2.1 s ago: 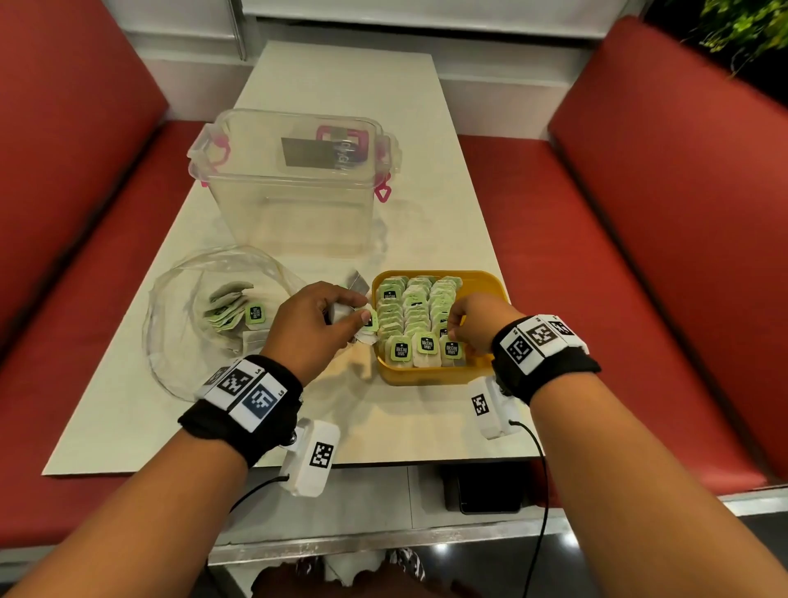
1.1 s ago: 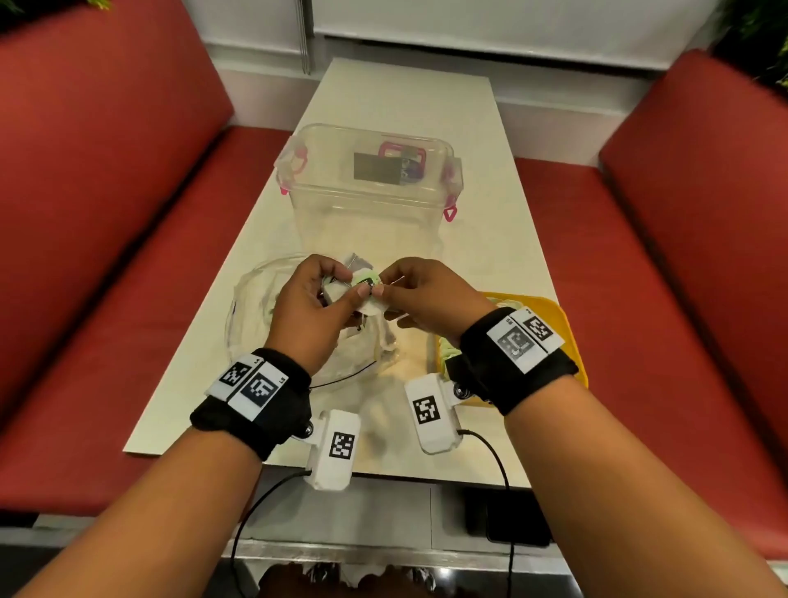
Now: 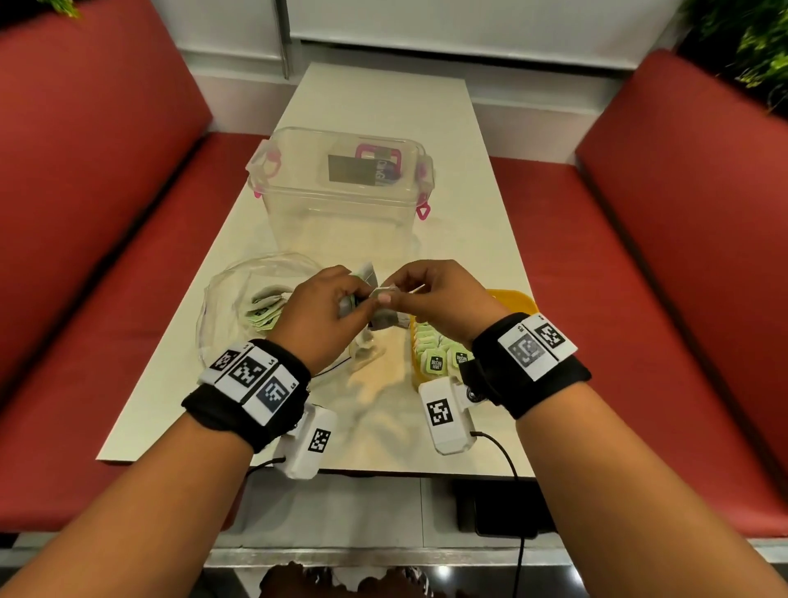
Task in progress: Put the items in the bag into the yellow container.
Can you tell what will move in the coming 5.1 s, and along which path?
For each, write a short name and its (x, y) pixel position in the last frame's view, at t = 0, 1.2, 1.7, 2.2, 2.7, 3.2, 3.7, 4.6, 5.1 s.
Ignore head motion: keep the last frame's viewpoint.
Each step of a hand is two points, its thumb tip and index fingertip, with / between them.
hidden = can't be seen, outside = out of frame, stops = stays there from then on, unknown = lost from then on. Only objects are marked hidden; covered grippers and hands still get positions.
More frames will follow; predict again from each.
green-tagged tea bag: (385, 311) (501, 365) (493, 367) (495, 370) (495, 370) (495, 370) (495, 370) hidden hidden
green-tagged tea bag: hidden hidden (423, 338) (437, 328) (441, 301) (443, 332) (446, 317) (498, 367) (498, 370)
left hand: (378, 297)/(374, 302) (437, 331)/(457, 333) (420, 335)/(427, 321) (436, 338)/(440, 305) (410, 324)/(423, 324) (433, 317)/(426, 324) (435, 334)/(423, 329) (422, 346)/(402, 326) (423, 350)/(421, 362)
right hand: (378, 292)/(383, 296) (504, 346)/(504, 353) (502, 344)/(494, 348) (451, 310)/(451, 312) (459, 304)/(468, 299) (437, 314)/(442, 315) (461, 304)/(457, 300) (498, 362)/(498, 357) (497, 371)/(483, 358)

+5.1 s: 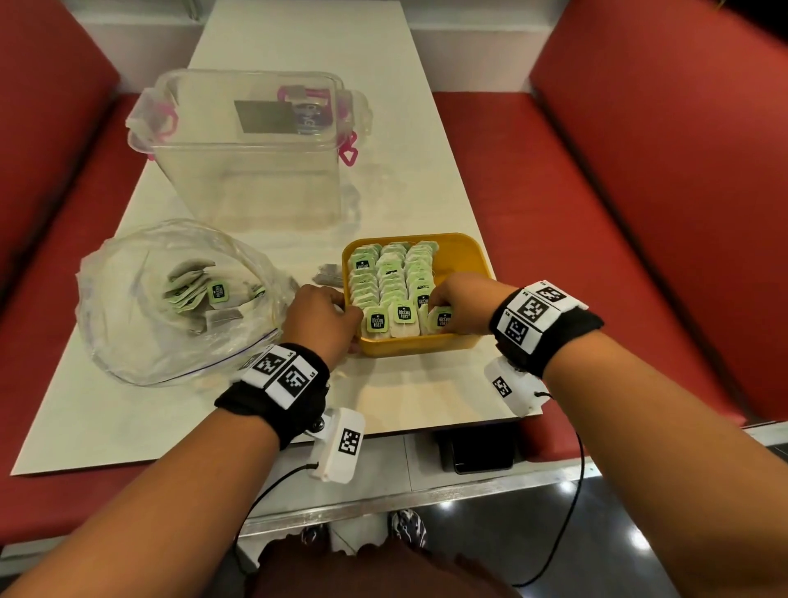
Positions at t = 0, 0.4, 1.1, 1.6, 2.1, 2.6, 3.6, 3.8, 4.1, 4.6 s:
green-tagged tea bag: hidden hidden hidden hidden (343, 269) (382, 291) (434, 320) (432, 319) (432, 322) (431, 312)
left hand: (357, 310)/(358, 322) (356, 308)/(356, 323) (354, 306)/(351, 319) (351, 301)/(350, 321) (325, 264)/(330, 260) (368, 292)/(364, 278) (359, 304)/(351, 289) (352, 307)/(355, 295) (351, 308)/(355, 295) (315, 261)/(313, 242)
right hand: (441, 320)/(427, 308) (434, 319)/(424, 311) (426, 326)/(432, 271) (429, 310)/(435, 283) (386, 255)/(388, 249) (370, 272)/(372, 273) (439, 301)/(432, 304) (438, 300)/(431, 305) (439, 311)/(436, 312) (397, 273)/(407, 269)

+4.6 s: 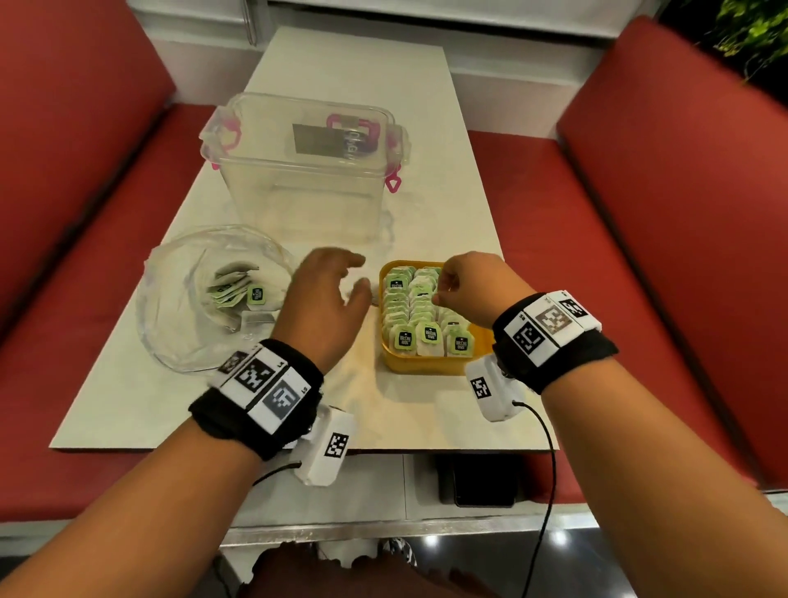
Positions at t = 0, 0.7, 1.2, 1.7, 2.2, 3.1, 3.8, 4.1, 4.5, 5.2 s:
green-tagged tea bag: hidden hidden hidden (324, 272) (385, 273) (418, 290) (428, 294) (442, 300) (464, 339) (457, 342)
left hand: (364, 277)/(362, 259) (202, 269)/(216, 263) (208, 267)/(222, 265) (244, 256)/(253, 244) (378, 278)/(379, 277) (392, 275)/(413, 277) (417, 277)/(419, 277) (442, 300)/(439, 297) (390, 311)/(377, 291) (384, 318)/(378, 306)
right hand: (433, 296)/(442, 294) (341, 282)/(352, 274) (323, 296)/(334, 289) (323, 269)/(337, 274) (397, 254)/(399, 270) (429, 273)/(426, 276) (428, 275)/(434, 284) (448, 289)/(450, 291) (469, 333)/(471, 333) (467, 343)/(475, 340)

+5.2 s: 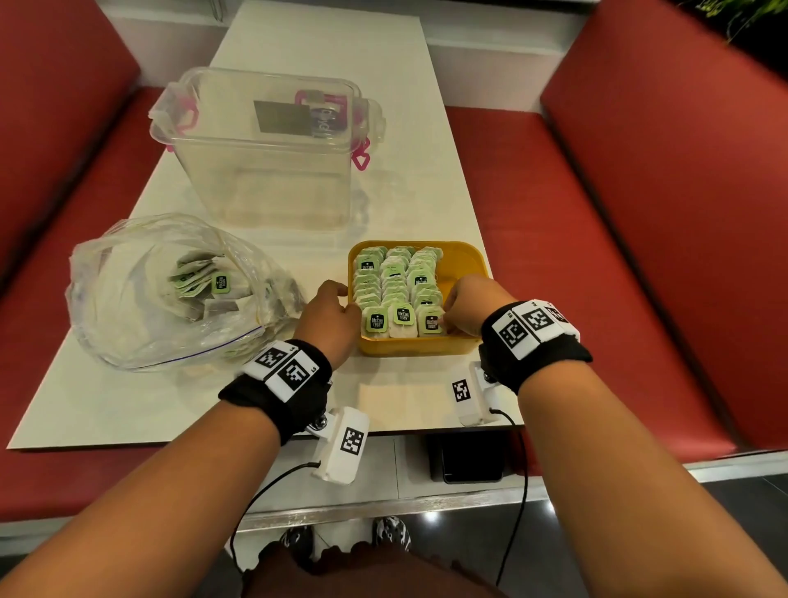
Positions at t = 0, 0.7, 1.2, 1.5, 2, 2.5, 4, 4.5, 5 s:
bunch of green-tagged tea bags: (196, 276) (196, 276) (196, 276) (196, 276) hidden hidden (353, 259) (356, 269) (358, 271)
green-tagged tea bag: hidden hidden hidden hidden hidden hidden hidden (371, 270) (399, 258)
clear plastic zip bag: (180, 291) (180, 291) (180, 291) (193, 306) (191, 293) (191, 290) (171, 297) stops
left hand: (353, 300)/(348, 288) (362, 272)/(350, 261) (145, 264)/(133, 277) (153, 301)/(149, 269) (143, 304)/(172, 255) (145, 299)/(171, 249) (355, 251)/(385, 253) (374, 262)/(380, 252) (364, 276)/(371, 259)
right hand: (441, 322)/(450, 319) (426, 276)/(447, 297) (178, 279)/(177, 283) (196, 320)/(204, 329) (183, 309)/(181, 295) (173, 305)/(178, 296) (359, 255)/(349, 270) (377, 251)/(379, 251) (405, 234)/(401, 236)

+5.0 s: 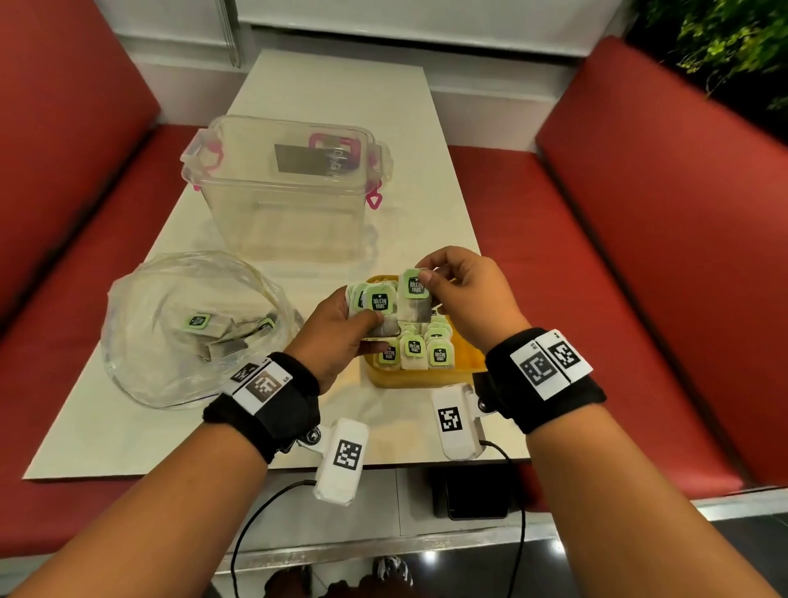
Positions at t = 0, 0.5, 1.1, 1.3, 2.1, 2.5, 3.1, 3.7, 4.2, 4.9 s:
bunch of green-tagged tea bags: (372, 305) (362, 295) (379, 286) (392, 289) (407, 294) (396, 294) (396, 296) (393, 297) (391, 301) (383, 298)
green-tagged tea bag: (415, 295) (411, 306) (419, 294) (431, 304) (448, 285) (466, 295) (460, 298) (467, 301) (467, 301) hidden
green-tagged tea bag: hidden hidden hidden hidden hidden hidden (422, 285) (435, 288) (439, 288) (474, 296)
left hand: (380, 311)/(387, 295) (373, 304)/(380, 293) (408, 282)/(405, 281) (422, 291)/(420, 286) (437, 301)/(439, 291) (425, 295)/(414, 284) (420, 300)/(415, 291) (423, 300)/(420, 287) (430, 314)/(424, 295) (415, 299)/(409, 294)
right hand: (420, 272)/(417, 274) (409, 280)/(404, 281) (425, 267)/(430, 290) (427, 287)/(426, 288) (460, 270)/(460, 270) (474, 282)/(474, 281) (467, 287)/(478, 280) (422, 285)/(423, 281) (428, 277)/(427, 276) (470, 290)/(473, 287)

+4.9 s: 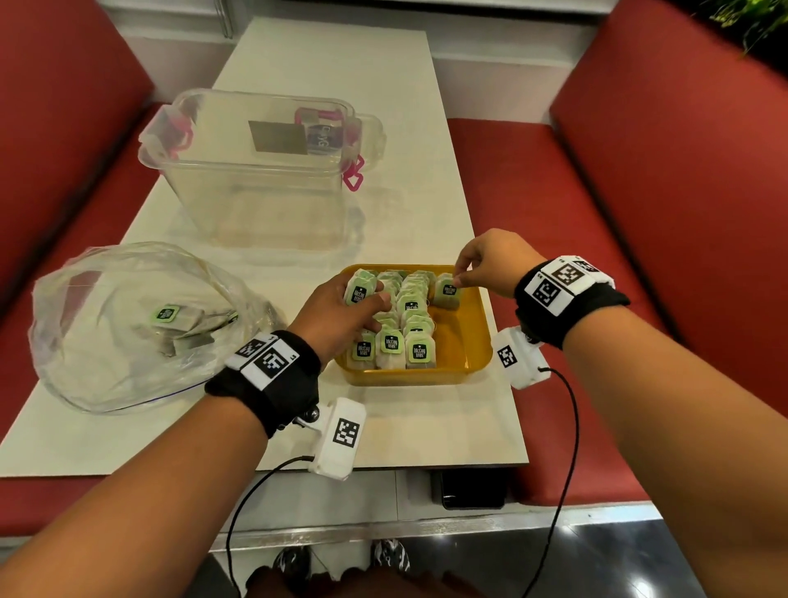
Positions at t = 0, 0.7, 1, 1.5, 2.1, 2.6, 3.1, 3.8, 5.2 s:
bunch of green-tagged tea bags: (358, 290) (370, 294) (379, 292) (371, 293) (363, 284) (360, 288) (358, 293) hidden hidden
green-tagged tea bag: hidden (373, 298) (401, 302) (400, 284) (405, 291) (454, 295) (451, 301) (454, 303) hidden
green-tagged tea bag: hidden hidden hidden (372, 294) (363, 284) (360, 289) (359, 294) (405, 283) (454, 315)
left hand: (387, 292)/(383, 286) (380, 295)/(391, 291) (409, 302)/(409, 294) (413, 306)/(403, 295) (396, 287)/(393, 284) (382, 280)/(385, 280) (387, 299)/(384, 288) (387, 290)/(369, 280) (337, 300)/(330, 271)
right hand: (454, 281)/(458, 277) (452, 273)/(456, 269) (407, 278)/(404, 278) (399, 277)/(405, 267) (398, 270)/(398, 267) (459, 281)/(460, 279) (459, 288)/(460, 284) (409, 275)/(415, 265) (413, 270)/(426, 267)

